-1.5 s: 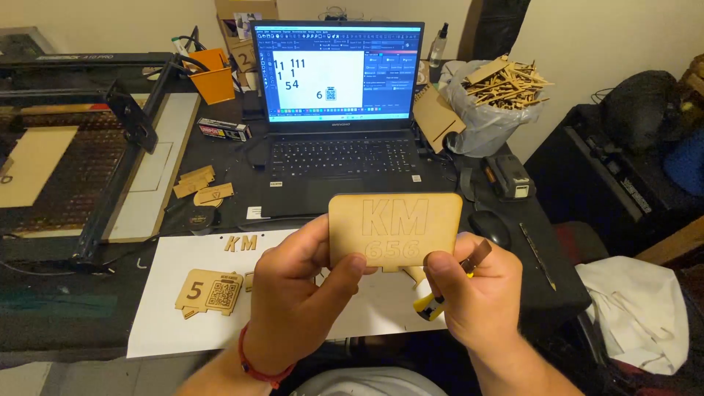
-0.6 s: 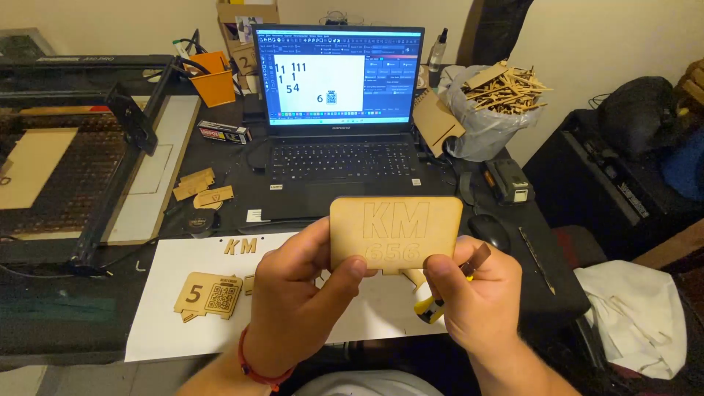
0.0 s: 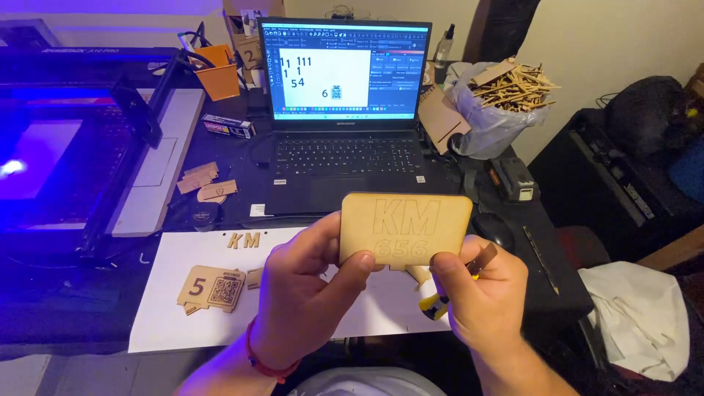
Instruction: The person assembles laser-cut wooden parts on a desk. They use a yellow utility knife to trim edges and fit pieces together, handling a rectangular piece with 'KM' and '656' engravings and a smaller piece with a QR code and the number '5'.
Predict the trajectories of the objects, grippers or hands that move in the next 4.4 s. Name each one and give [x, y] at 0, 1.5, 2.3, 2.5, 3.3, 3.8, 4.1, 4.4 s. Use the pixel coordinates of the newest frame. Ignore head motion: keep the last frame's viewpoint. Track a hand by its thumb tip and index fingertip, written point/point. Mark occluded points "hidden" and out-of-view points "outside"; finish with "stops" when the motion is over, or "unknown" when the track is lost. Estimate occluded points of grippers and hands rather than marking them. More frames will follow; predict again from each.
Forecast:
wooden plaque engraved KM 656: [405, 229] [415, 219] [373, 239] [393, 243] [369, 258] [366, 243] [353, 247] [351, 250]
yellow utility knife: [447, 294] [453, 289] [432, 293] [445, 304] [424, 308] [417, 290] [418, 288] [477, 292]
thin notched wooden scrap: hidden hidden [345, 277] [345, 277] [313, 240] [331, 265] [351, 293] [348, 297]
left hand: [365, 254]/[373, 230] [372, 244]/[371, 203] [336, 252]/[348, 234] [331, 269]/[331, 261] [309, 250]/[305, 251] [322, 274]/[323, 274] [337, 297]/[339, 296] [328, 269]/[311, 278]
right hand: [440, 255]/[452, 281] [452, 244]/[462, 273] [403, 260]/[410, 278] [419, 262]/[422, 274] [394, 267]/[395, 281] [387, 251]/[389, 264] [386, 250]/[388, 266] [460, 244]/[452, 255]

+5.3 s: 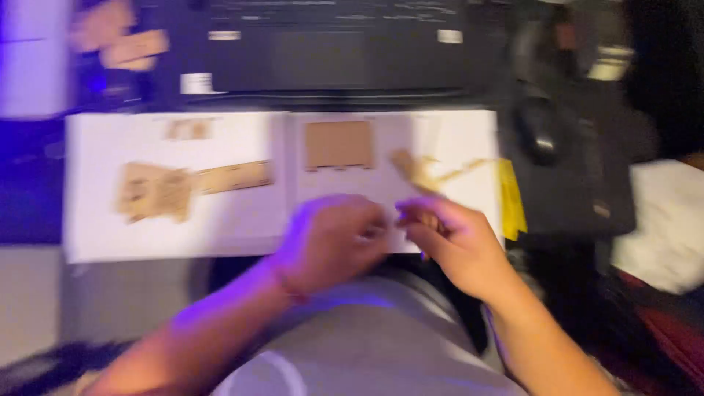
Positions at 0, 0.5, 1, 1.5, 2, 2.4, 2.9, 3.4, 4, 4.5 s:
wooden plaque with 5 and QR code: [155, 192] [155, 192] [147, 195] [245, 155] [343, 202] [347, 230] [342, 240] [333, 236] [320, 238] [330, 233]
left hand: [391, 228]/[390, 216] [259, 237]/[277, 213] [122, 221]/[117, 158] [199, 204]/[117, 118] unknown
right hand: [424, 221]/[414, 211] [368, 216]/[358, 214] [376, 178]/[373, 152] [296, 212]/[303, 130] [412, 304]/[461, 148] [419, 338]/[461, 176] [410, 339]/[449, 182] [412, 337]/[449, 183] [399, 358]/[419, 200] [405, 347]/[430, 197]

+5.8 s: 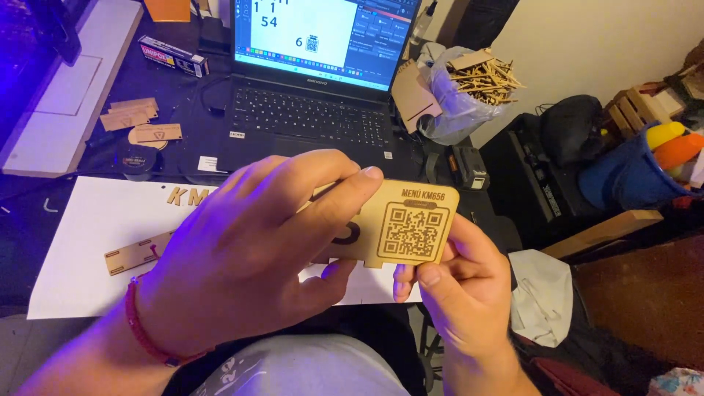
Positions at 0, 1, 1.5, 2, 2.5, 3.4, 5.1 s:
wooden plaque with 5 and QR code: [388, 222] [384, 221] [394, 200] [336, 211] [176, 210] [157, 236] [167, 227]
thin notched wooden scrap: hidden hidden hidden [303, 267] [303, 267] [328, 260] [327, 267]
left hand: [334, 249]/[372, 185] [336, 241]/[369, 182] [356, 246]/[355, 145] [293, 210]/[310, 175] [129, 211]/[145, 193] [116, 219]/[134, 214] [228, 254]/[232, 243]
right hand: [424, 271]/[422, 214] [417, 266]/[415, 212] [428, 238]/[433, 192] [363, 236]/[365, 204] [322, 252]/[315, 234] [343, 263]/[339, 255] [378, 231]/[375, 230]

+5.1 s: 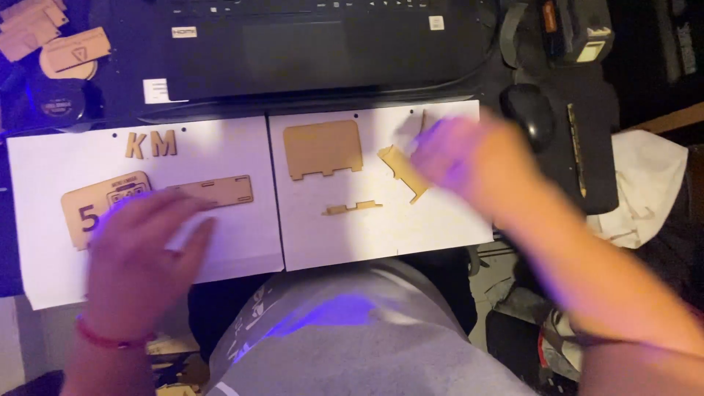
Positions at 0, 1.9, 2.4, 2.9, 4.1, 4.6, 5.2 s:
wooden plaque with 5 and QR code: [108, 207] [100, 217] [275, 269] [324, 223] [365, 241] stops
slotted wooden base strip: [217, 192] [217, 192] [217, 192] [220, 195] [467, 179] [461, 175] [485, 177]
left hand: [212, 221]/[214, 206] [126, 247]/[91, 186] [265, 289]/[259, 237] [208, 215]/[196, 189] [451, 173]/[432, 174] [446, 177]/[432, 176] [458, 164]/[480, 122]

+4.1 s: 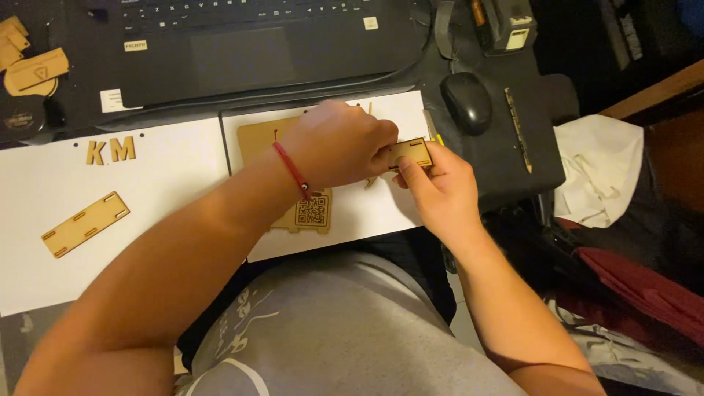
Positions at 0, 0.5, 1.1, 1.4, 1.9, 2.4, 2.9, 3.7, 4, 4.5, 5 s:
yellow utility knife: [433, 131] [433, 131] [433, 131] [433, 131] [433, 131] [433, 131] [433, 131] [433, 131] [433, 131] [441, 144] [307, 206]
wooden plaque with 5 and QR code: [301, 209] [301, 209] [301, 209] [301, 209] [301, 209] [277, 202] [259, 204] [273, 139] stops
slotted wooden base strip: [405, 155] [400, 152] [413, 147] [402, 136] [385, 162] [206, 190] [142, 215] [191, 288] [232, 263] [288, 201] [285, 203]
left hand: [387, 148]/[370, 152] [382, 153]/[371, 154] [379, 132]/[391, 91] [390, 132]/[387, 127] [367, 148]/[372, 147] [192, 216]/[185, 175] [132, 248]/[118, 205] [172, 312]/[184, 268] [213, 291]/[224, 255] [272, 224]/[275, 190] [267, 222]/[272, 199]
right hand: [403, 161]/[401, 166] [401, 159]/[398, 165] [425, 163]/[417, 151] [426, 152]/[416, 145] [401, 172]/[391, 155] [311, 224]/[307, 208] [291, 228]/[280, 178] [299, 163]/[288, 125] [465, 116]/[468, 102] [448, 162]/[452, 156] [320, 217]/[310, 203]

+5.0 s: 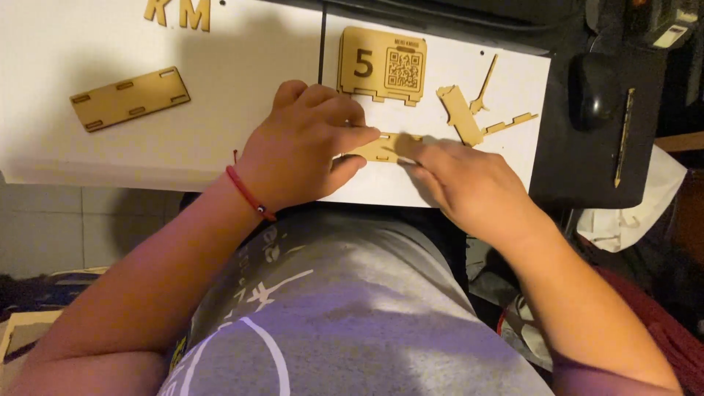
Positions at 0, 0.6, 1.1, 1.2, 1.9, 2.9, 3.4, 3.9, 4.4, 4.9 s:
right hand: [421, 175]/[411, 156] [411, 170]/[401, 152] [408, 168]/[397, 149] [410, 171]/[401, 154] [409, 168]/[400, 152] [410, 173]/[397, 149] [415, 173]/[402, 153] [420, 170]/[406, 147] stops

